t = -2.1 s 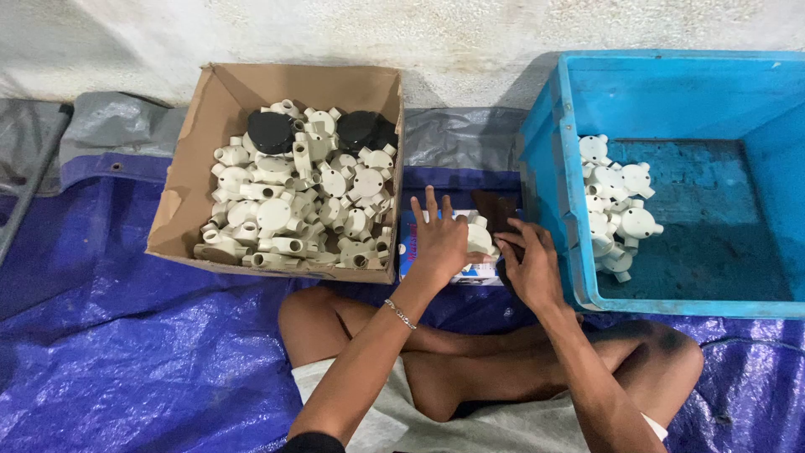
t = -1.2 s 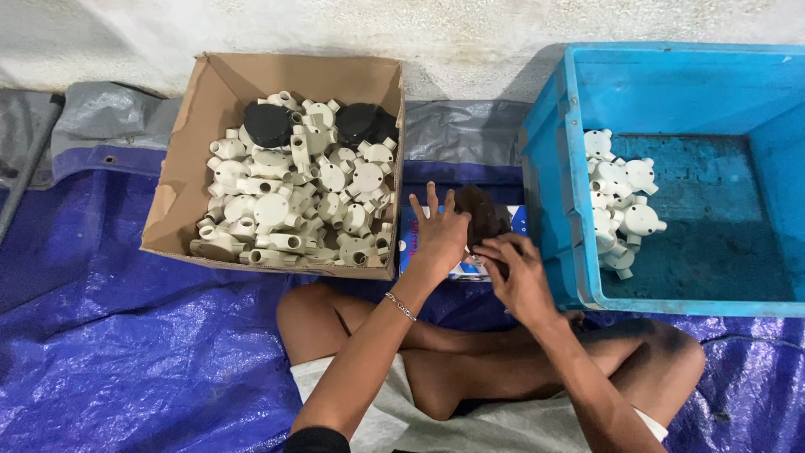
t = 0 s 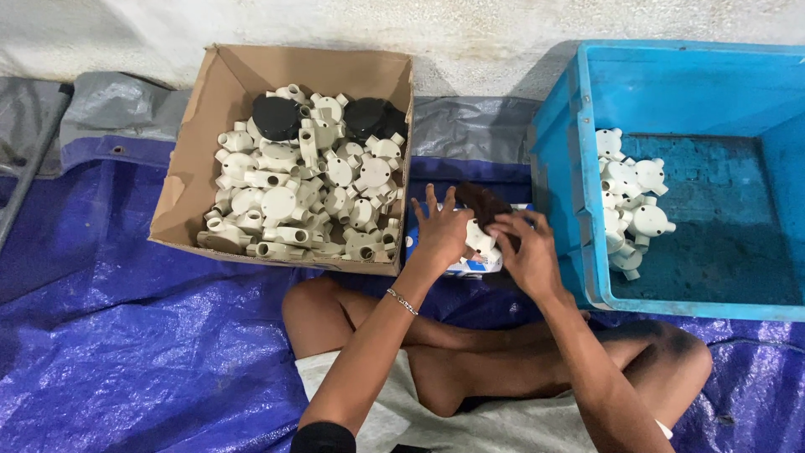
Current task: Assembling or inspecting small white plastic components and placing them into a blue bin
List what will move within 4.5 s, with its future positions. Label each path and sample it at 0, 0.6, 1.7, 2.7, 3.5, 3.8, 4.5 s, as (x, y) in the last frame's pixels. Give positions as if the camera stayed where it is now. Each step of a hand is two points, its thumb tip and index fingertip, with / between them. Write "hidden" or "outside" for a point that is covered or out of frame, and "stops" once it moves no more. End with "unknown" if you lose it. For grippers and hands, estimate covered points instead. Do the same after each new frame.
dark brown cloth: (485, 206) (480, 214) (478, 209) (475, 207) (476, 205) (477, 205) (509, 228)
left hand: (476, 260)/(472, 221) (474, 260)/(467, 219) (468, 253)/(451, 213) (471, 253)/(457, 212) (472, 257)/(457, 213) (472, 256)/(454, 212) (471, 258)/(465, 201)
right hand: (492, 235)/(492, 225) (481, 250)/(480, 239) (480, 231)/(478, 217) (481, 226)/(484, 202) (484, 228)/(489, 202) (484, 231)/(489, 204) (518, 232)/(531, 202)

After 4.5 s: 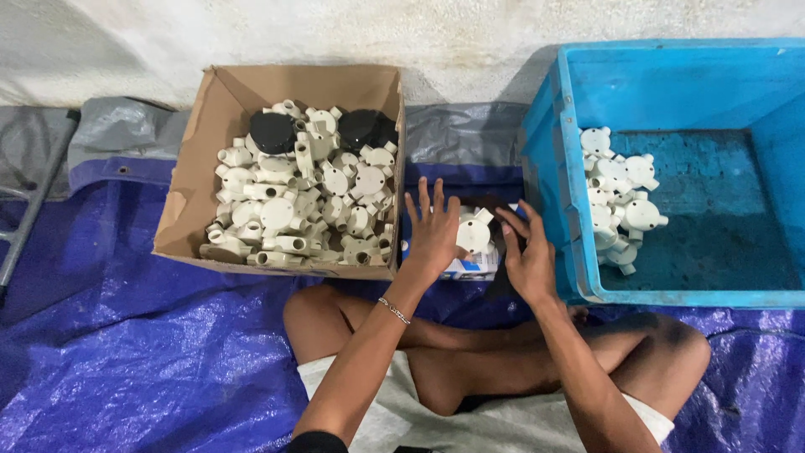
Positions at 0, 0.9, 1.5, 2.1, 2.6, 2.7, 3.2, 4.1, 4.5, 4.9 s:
dark brown cloth: (498, 226) (477, 214) (473, 212) (472, 212) (474, 221) (477, 214) (475, 215) (479, 216) (498, 231) (513, 236)
left hand: (464, 258)/(455, 202) (464, 248)/(454, 208) (464, 246)/(455, 220) (460, 247)/(452, 220) (458, 243)/(458, 221) (457, 239)/(456, 219) (456, 245)/(455, 220) (467, 249)/(457, 222) (473, 240)/(462, 217) (478, 242)/(465, 222)
right hand: (508, 230)/(519, 200) (481, 239)/(478, 213) (483, 246)/(483, 209) (484, 248)/(484, 210) (475, 218)/(480, 183) (476, 225)/(477, 189) (482, 225)/(483, 188) (487, 247)/(490, 207) (515, 244)/(534, 207) (543, 221)/(573, 181)

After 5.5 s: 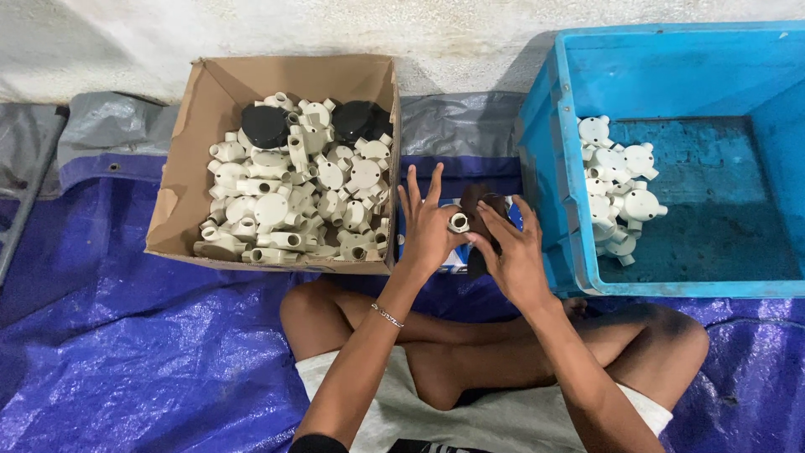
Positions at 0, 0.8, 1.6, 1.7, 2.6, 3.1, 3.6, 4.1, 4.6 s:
dark brown cloth: (481, 215) (471, 211) (474, 208) (474, 206) (482, 223) (490, 225) (507, 215) (473, 215) (460, 211)
left hand: (478, 236)/(460, 216) (467, 224)/(456, 212) (467, 236)/(466, 216) (465, 232)/(465, 215) (472, 231)/(466, 212) (481, 237)/(466, 216) (476, 245)/(457, 218) (465, 247)/(453, 222) (466, 240)/(448, 219)
right hand: (469, 237)/(479, 211) (469, 242)/(470, 218) (475, 222)/(493, 186) (470, 217)/(489, 181) (481, 227)/(483, 203) (501, 230)/(498, 212) (526, 217)/(526, 198) (469, 222)/(474, 208) (474, 247)/(476, 235)

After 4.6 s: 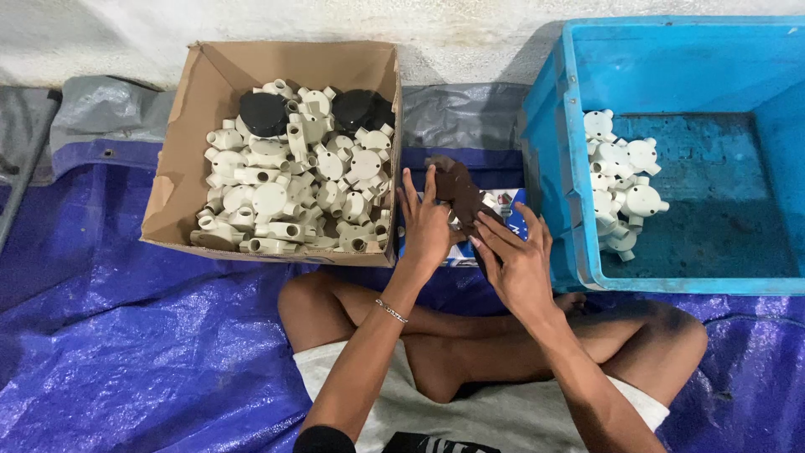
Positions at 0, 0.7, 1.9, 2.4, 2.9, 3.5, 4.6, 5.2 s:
white plastic junction box: (453, 219) (460, 225) (451, 214) (455, 218) (453, 218) (473, 218) (459, 219) (465, 219)
dark brown cloth: (462, 201) (468, 205) (468, 195) (470, 194) (467, 204) (504, 222) (474, 206) (498, 234)
left hand: (467, 231)/(449, 209) (468, 236)/(453, 211) (456, 223)/(453, 206) (464, 225)/(457, 209) (460, 228)/(451, 204) (471, 231)/(463, 207) (466, 228)/(461, 207) (453, 243)/(457, 204)
right hand: (475, 238)/(478, 226) (481, 237)/(478, 221) (463, 213)/(464, 199) (463, 203)/(464, 188) (474, 237)/(471, 219) (522, 213)/(520, 199) (472, 210)/(473, 198) (514, 215)/(508, 208)

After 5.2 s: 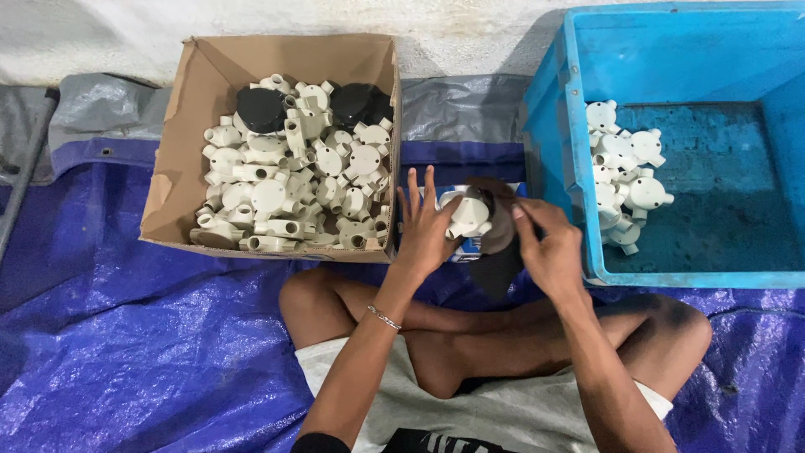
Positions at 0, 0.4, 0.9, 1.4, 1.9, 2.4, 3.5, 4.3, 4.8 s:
dark brown cloth: (501, 232) (491, 219) (486, 214) (483, 208) (478, 206) (483, 202) (488, 220) (487, 222) (481, 211)
right hand: (517, 212)/(512, 205) (492, 210)/(489, 203) (490, 230)/(490, 223) (478, 232)/(481, 225) (484, 234)/(483, 229) (476, 229)/(482, 223) (478, 203)/(478, 200) (482, 209)/(484, 204) (467, 215)/(467, 209)

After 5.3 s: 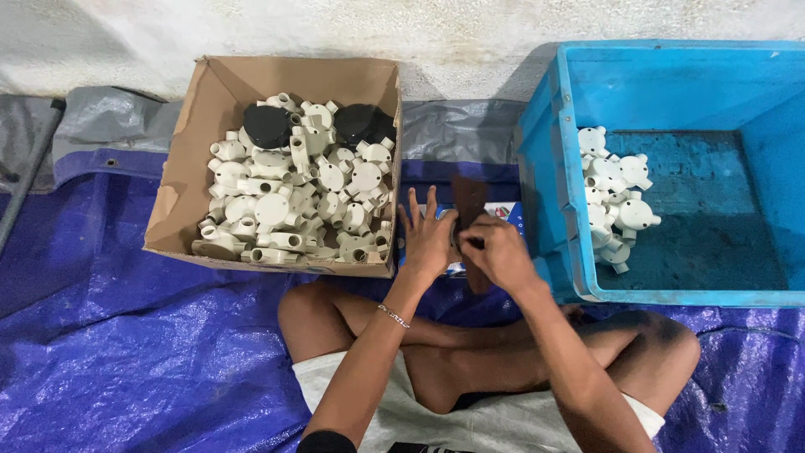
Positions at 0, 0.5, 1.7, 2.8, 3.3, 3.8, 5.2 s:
white plastic junction box: (459, 235) (459, 234) (549, 168) (448, 127) hidden hidden hidden
dark brown cloth: (472, 224) (475, 226) (264, 179) stops
left hand: (456, 253)/(452, 219) (462, 251)/(457, 219) (532, 183)/(530, 145) (431, 130)/(431, 125) (393, 104)/(397, 101) (349, 141)/(347, 141) (362, 173)/(362, 175)
right hand: (459, 243)/(456, 238) (466, 242)/(465, 235) (552, 203)/(563, 145) (436, 146)/(446, 110) (399, 118)/(402, 102) (370, 148)/(368, 137) (366, 161)/(381, 166)

